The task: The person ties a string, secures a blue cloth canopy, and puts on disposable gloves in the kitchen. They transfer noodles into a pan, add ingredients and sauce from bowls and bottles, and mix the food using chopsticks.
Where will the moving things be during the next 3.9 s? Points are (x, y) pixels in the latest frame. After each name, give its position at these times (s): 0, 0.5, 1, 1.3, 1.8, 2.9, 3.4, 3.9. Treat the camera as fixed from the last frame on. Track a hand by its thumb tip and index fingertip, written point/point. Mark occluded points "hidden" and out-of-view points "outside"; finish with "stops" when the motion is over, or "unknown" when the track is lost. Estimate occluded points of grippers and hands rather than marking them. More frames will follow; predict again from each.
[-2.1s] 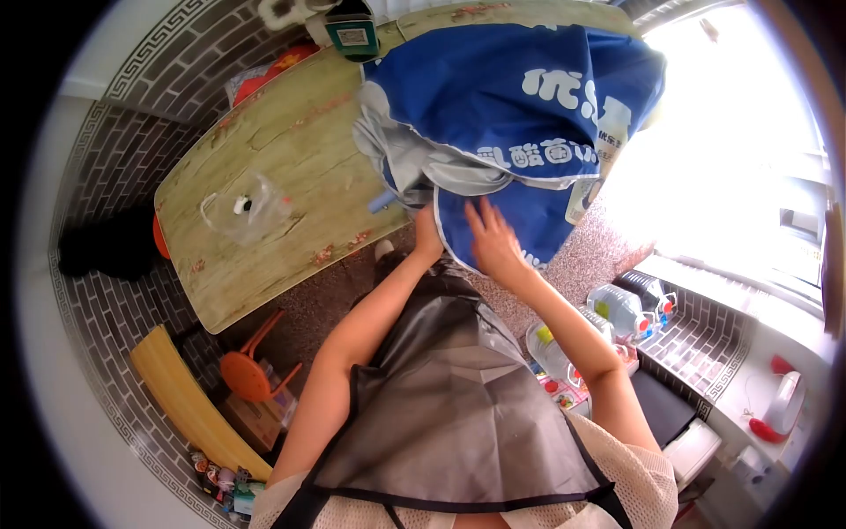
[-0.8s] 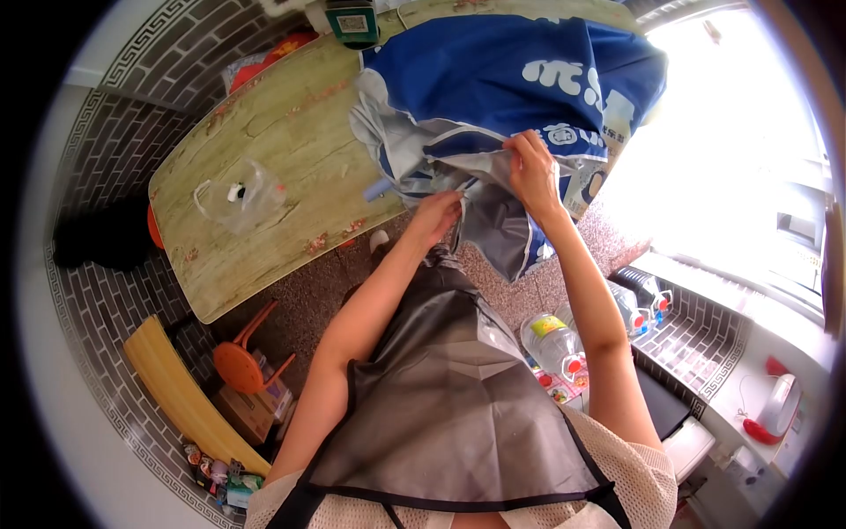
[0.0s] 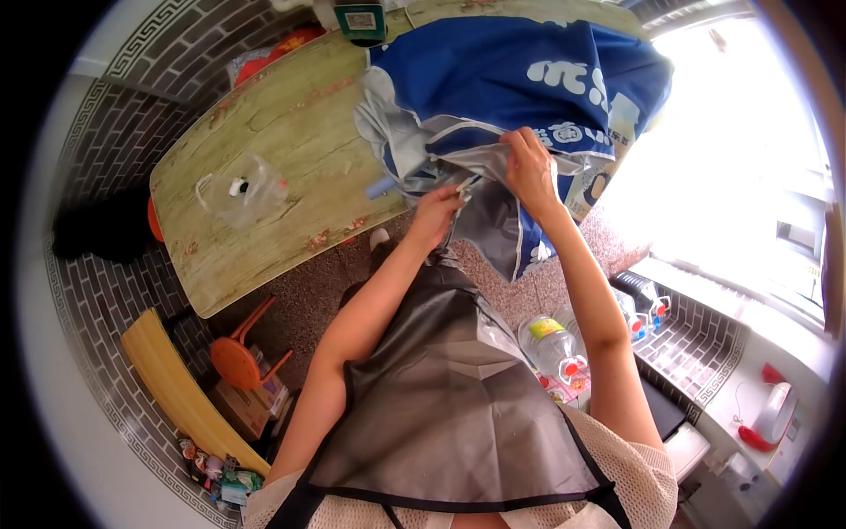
blue cloth canopy with silver lining: (510, 110) (511, 106) (493, 95) (464, 82) (444, 66) (498, 67) (491, 67) (484, 64)
left hand: (462, 202)/(468, 189) (456, 197)/(463, 188) (416, 206)/(419, 202) (317, 186)/(317, 182) (349, 175)/(342, 170) (413, 109)/(416, 114) stops
right hand: (516, 153)/(508, 143) (508, 166)/(501, 158) (467, 222)/(459, 214) (416, 225)/(411, 218) (365, 192)/(359, 186) (438, 88)/(438, 90) (427, 100)/(425, 100) (429, 104)/(431, 104)

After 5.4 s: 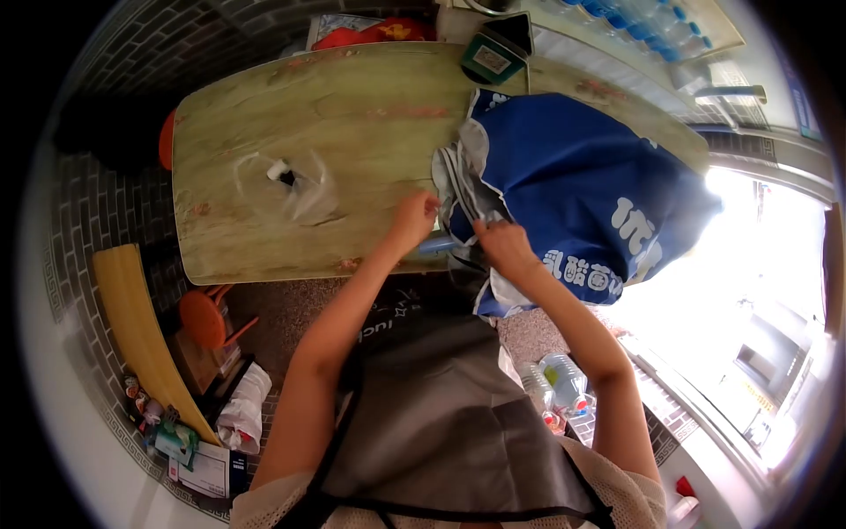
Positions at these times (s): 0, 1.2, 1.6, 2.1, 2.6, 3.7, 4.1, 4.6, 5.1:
blue cloth canopy with silver lining: (571, 192) (574, 199) (589, 215) (595, 217) (606, 227) (594, 207) (591, 200) stops
small white plastic tip: hidden hidden hidden hidden (559, 275) (501, 218) (487, 204) hidden hidden
left hand: (435, 209)/(437, 205) (483, 266)/(490, 257) (526, 258)/(534, 265) (527, 297)/(537, 269) (526, 266)/(527, 270) (491, 216)/(499, 223) (483, 202)/(486, 204) (501, 205)/(505, 205) (510, 186)/(513, 183)
right hand: (486, 246)/(480, 231) (568, 303)/(561, 292) (547, 332)/(541, 322) (505, 349)/(505, 322) (576, 274)/(593, 238) (501, 231)/(508, 236) (512, 219)/(526, 209) (541, 212)/(543, 213) (539, 219)/(535, 207)

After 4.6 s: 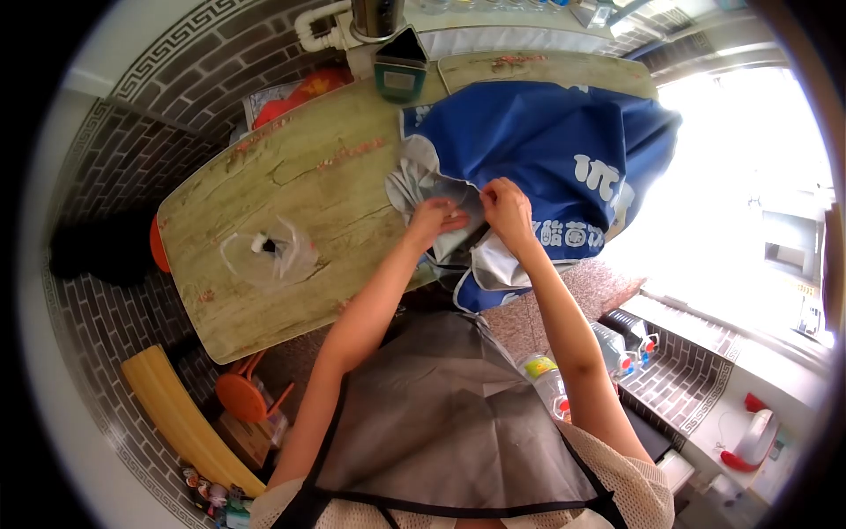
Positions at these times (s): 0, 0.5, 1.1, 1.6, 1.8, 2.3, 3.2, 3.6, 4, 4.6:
blue cloth canopy with silver lining: (531, 167) (528, 165) (529, 166) (528, 167) (529, 167) (528, 168) (588, 182) (582, 182) (549, 166) (521, 171)
left hand: (454, 203)/(458, 202) (455, 183)/(457, 179) (463, 192)/(467, 189) (463, 189)/(465, 188) (466, 188)/(468, 188) (462, 185)/(468, 185) (456, 182)/(455, 180) (459, 186)/(460, 183) (466, 187)/(462, 191) (276, 265)/(232, 267)
right hand: (487, 195)/(489, 195) (487, 202)/(479, 192) (486, 208)/(476, 192) (491, 200)/(484, 186) (492, 198)/(486, 185) (487, 207)/(479, 193) (497, 218)/(496, 206) (489, 198)/(490, 180) (482, 192)/(482, 188) (476, 190)/(476, 185)

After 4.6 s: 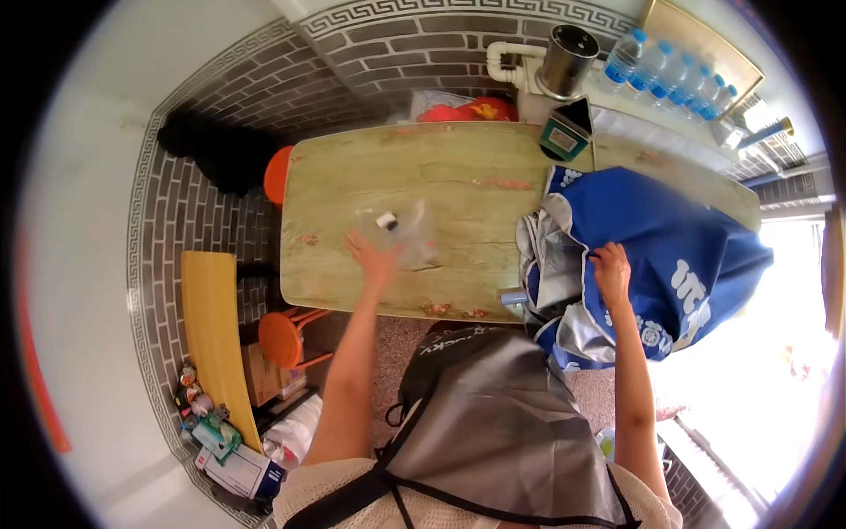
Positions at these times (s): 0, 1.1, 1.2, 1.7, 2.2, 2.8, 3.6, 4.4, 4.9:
blue cloth canopy with silver lining: (634, 258) (659, 272) (650, 272) (646, 258) (645, 259) (651, 263) (640, 263) stops
clear plastic bag with thread spools: (395, 233) (457, 236) (442, 248) (453, 232) stops
left hand: (398, 245)/(358, 227) (477, 198)/(477, 193) (479, 200)/(478, 201) (515, 198)/(515, 199) (609, 261)/(610, 265) (597, 260)/(596, 264) (584, 262)/(582, 263) (586, 271)/(584, 265) (513, 252)/(513, 248)
right hand: (595, 259)/(597, 255) (593, 263)/(596, 261) (592, 263)/(595, 262) (601, 266)/(604, 257) (619, 270)/(618, 265) (604, 275)/(615, 260) (584, 273)/(582, 259) (596, 271)/(597, 260) (520, 258)/(522, 242)

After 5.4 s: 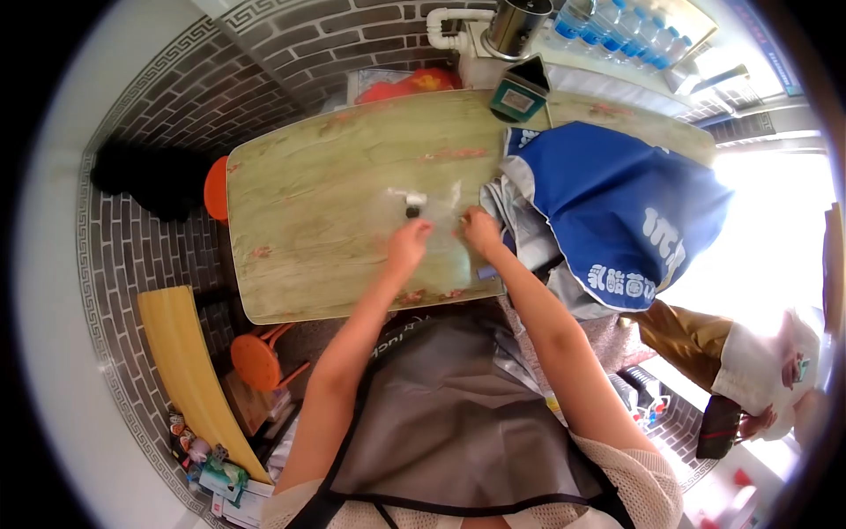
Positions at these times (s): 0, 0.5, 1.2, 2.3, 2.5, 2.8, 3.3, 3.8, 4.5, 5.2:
blue cloth canopy with silver lining: (611, 212) (611, 212) (600, 215) (570, 185) (550, 185) (556, 178) stops
left hand: (422, 227)/(423, 223) (421, 245)/(423, 242) (461, 230)/(460, 229) (358, 308)/(332, 324) (355, 341)/(338, 340) (457, 442)/(448, 432) (465, 519)/(463, 513) outside/(427, 523) outside outside
right hand: (466, 219)/(468, 214) (459, 234)/(451, 211) (522, 238)/(520, 221) (547, 276)/(532, 248) (542, 280)/(528, 251) (492, 356)/(473, 351) (443, 411)/(441, 404) (361, 461)/(359, 456) outside/(362, 525) outside

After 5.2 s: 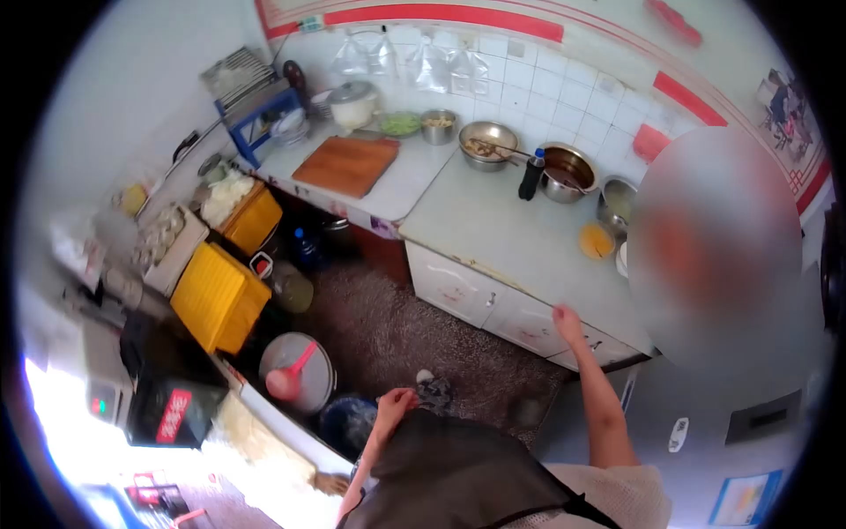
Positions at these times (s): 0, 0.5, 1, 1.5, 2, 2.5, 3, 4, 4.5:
clear disposable glove: (235, 75) (235, 75) (235, 75) (235, 75) (237, 72) (197, 117) (171, 199) (147, 246) (147, 264)
left hand: (406, 386)/(411, 385) (290, 89)/(342, 84) (200, 64)/(217, 44) (201, 214)/(204, 216) (194, 212)/(198, 214) (201, 137)/(194, 140) (185, 186)/(182, 186) (166, 230)/(162, 227) (172, 248)/(168, 247)
right hand: (553, 318)/(554, 318) (424, 209)/(423, 209) (264, 165)/(262, 166) (248, 81)/(248, 81) (255, 61)/(258, 65) (208, 114)/(203, 115) (180, 187)/(171, 195) (156, 249)/(144, 252) (165, 255)/(156, 264)

